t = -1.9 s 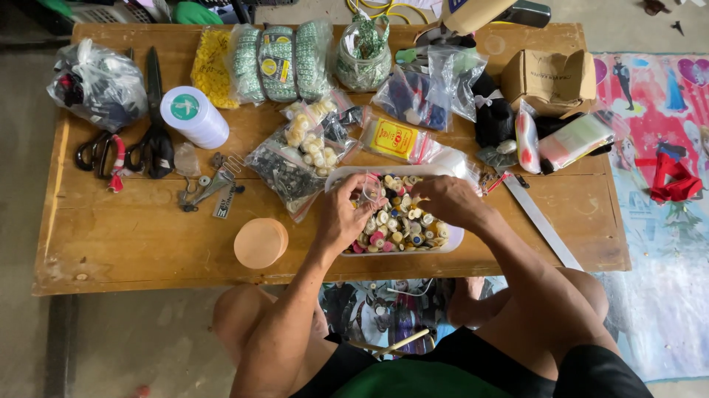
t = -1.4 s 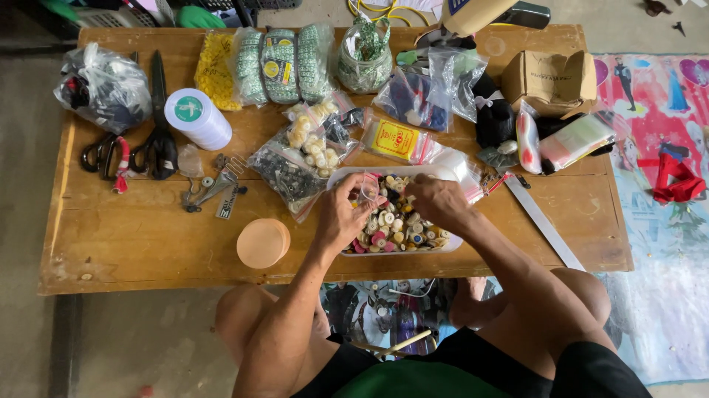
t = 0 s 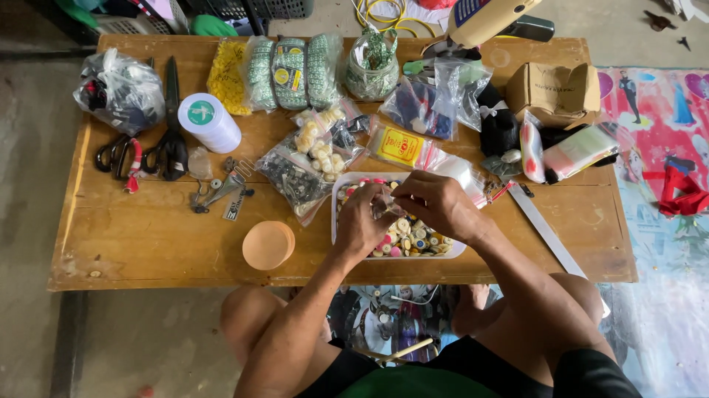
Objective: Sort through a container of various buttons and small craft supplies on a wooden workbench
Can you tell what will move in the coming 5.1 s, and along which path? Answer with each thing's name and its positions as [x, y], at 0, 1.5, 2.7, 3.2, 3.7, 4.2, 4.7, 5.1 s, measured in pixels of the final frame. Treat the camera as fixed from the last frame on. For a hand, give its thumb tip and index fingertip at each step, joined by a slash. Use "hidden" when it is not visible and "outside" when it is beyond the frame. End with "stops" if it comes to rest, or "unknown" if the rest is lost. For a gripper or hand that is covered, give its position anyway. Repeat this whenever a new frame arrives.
small clear zip bag with dark and gold buttons: [384, 206] [354, 191] [346, 189] [350, 187] [373, 196] [367, 189] [351, 181] [350, 183]
left hand: [404, 213]/[388, 194] [371, 199]/[360, 183] [362, 194]/[352, 179] [364, 196]/[353, 180] [394, 212]/[380, 189] [384, 199]/[372, 181] [368, 191]/[355, 173] [370, 194]/[354, 173]
right hand: [394, 200]/[389, 196] [399, 210]/[395, 195] [403, 207]/[402, 208] [391, 194]/[397, 193] [398, 188]/[400, 182] [412, 193]/[407, 189] [390, 233]/[385, 227] [392, 211]/[389, 210]

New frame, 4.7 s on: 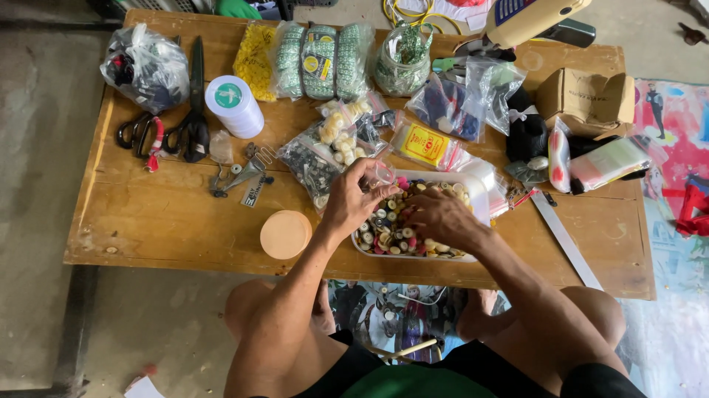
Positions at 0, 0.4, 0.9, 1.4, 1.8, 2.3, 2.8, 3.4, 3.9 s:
right hand: [411, 232]/[407, 225] [415, 210]/[411, 209] [401, 214]/[401, 208] [420, 219]/[417, 216] [386, 232]/[370, 228] [423, 211]/[419, 214] [392, 218]/[391, 219] [415, 217]/[411, 211] [413, 217]/[410, 214]

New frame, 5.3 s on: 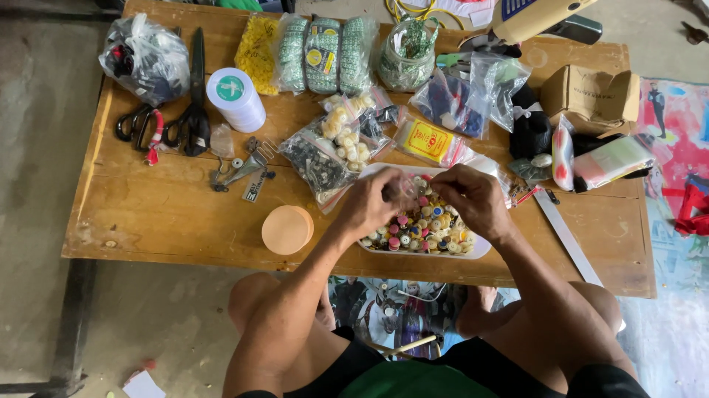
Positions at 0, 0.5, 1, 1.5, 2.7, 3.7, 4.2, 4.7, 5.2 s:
small clear zip bag with dark and gold buttons: [401, 192] [388, 181] [386, 179] [387, 181] [407, 202] [382, 175] stops
left hand: [418, 203]/[408, 181] [406, 198]/[393, 174] [402, 193]/[391, 170] [405, 196]/[392, 173] [428, 222]/[420, 194] [404, 186]/[392, 164] [397, 190]/[385, 167] [398, 188]/[386, 168] [401, 193]/[389, 171]
right hand: [435, 189]/[431, 181] [421, 207]/[417, 206] [417, 213]/[415, 213] [418, 207]/[413, 211] [421, 200]/[417, 196] [435, 202]/[432, 200] [413, 239]/[405, 226] [419, 212]/[420, 208] [410, 221]/[407, 218]

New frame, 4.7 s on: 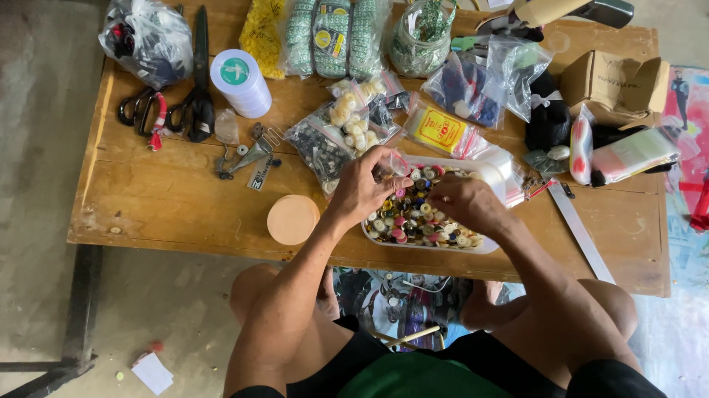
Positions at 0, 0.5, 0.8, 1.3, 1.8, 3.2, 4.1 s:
small clear zip bag with dark and gold buttons: [390, 167] [392, 172] [413, 184] [408, 178] [391, 169] [426, 194] [418, 184]
left hand: [408, 180]/[397, 159] [412, 185]/[399, 162] [429, 202]/[421, 174] [425, 197]/[418, 171] [410, 190]/[398, 162] [447, 210]/[436, 180] [426, 182]/[428, 181]
right hand: [428, 204]/[429, 201] [418, 213]/[415, 210] [440, 181]/[441, 173] [439, 177]/[437, 174] [393, 218]/[391, 213] [433, 184]/[428, 180] [439, 182]/[439, 176]

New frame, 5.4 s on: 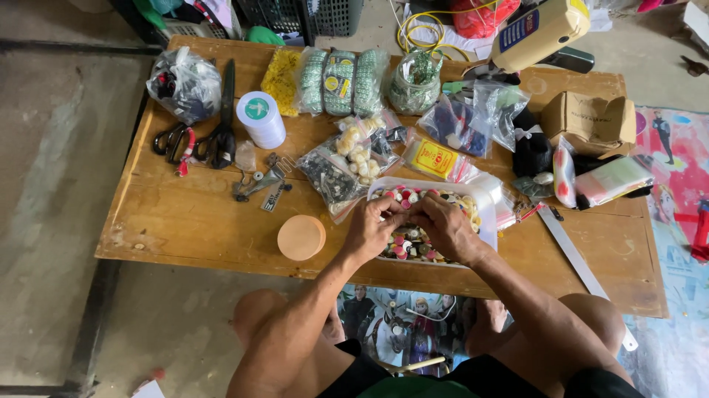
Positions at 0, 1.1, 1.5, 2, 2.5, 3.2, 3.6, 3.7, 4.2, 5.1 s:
small clear zip bag with dark and gold buttons: [401, 217] [395, 142] stops
small empty clear zip bag: hidden hidden hidden [485, 192] [485, 161] [478, 172] [484, 168] [479, 168] [474, 170] [424, 200]
left hand: [410, 216]/[410, 218] [380, 177]/[383, 177] [391, 179]/[396, 181] [397, 182]/[402, 185] [440, 208]/[439, 209] [429, 201]/[432, 206] [333, 163]/[336, 166] [301, 157]/[297, 165] [271, 162]/[256, 139] [414, 194]/[417, 197]
right hand: [408, 218]/[409, 214] [437, 140]/[431, 137] [489, 180]/[486, 177] [493, 198]/[501, 197] [488, 168]/[484, 169] [475, 171]/[468, 172] [486, 164]/[481, 166] [482, 163]/[477, 166] [473, 167]/[467, 169] [425, 205]/[429, 212]

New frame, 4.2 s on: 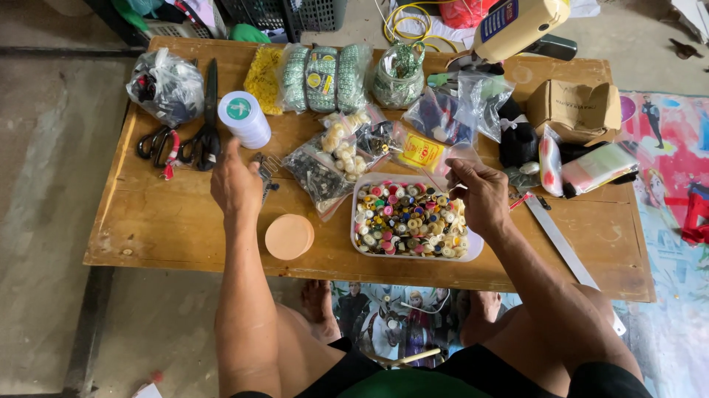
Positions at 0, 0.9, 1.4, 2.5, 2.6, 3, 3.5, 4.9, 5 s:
small empty clear zip bag: [455, 164] [408, 196] [409, 213] [410, 208] [410, 208] [410, 206] [410, 208] [377, 189] [370, 188]
left hand: [253, 164]/[237, 141] [398, 190]/[401, 193] [412, 199]/[393, 213] [422, 224]/[425, 204] [420, 226]/[426, 206] [418, 219]/[426, 202] [418, 220]/[422, 195] [392, 200]/[380, 178] [386, 197]/[373, 175]
right hand: [454, 161]/[449, 163] [409, 201]/[413, 208] [423, 188]/[426, 191] [414, 217]/[411, 213] [408, 218]/[405, 217] [416, 213]/[412, 207] [410, 213]/[409, 207] [399, 205]/[399, 196] [386, 231]/[380, 228]

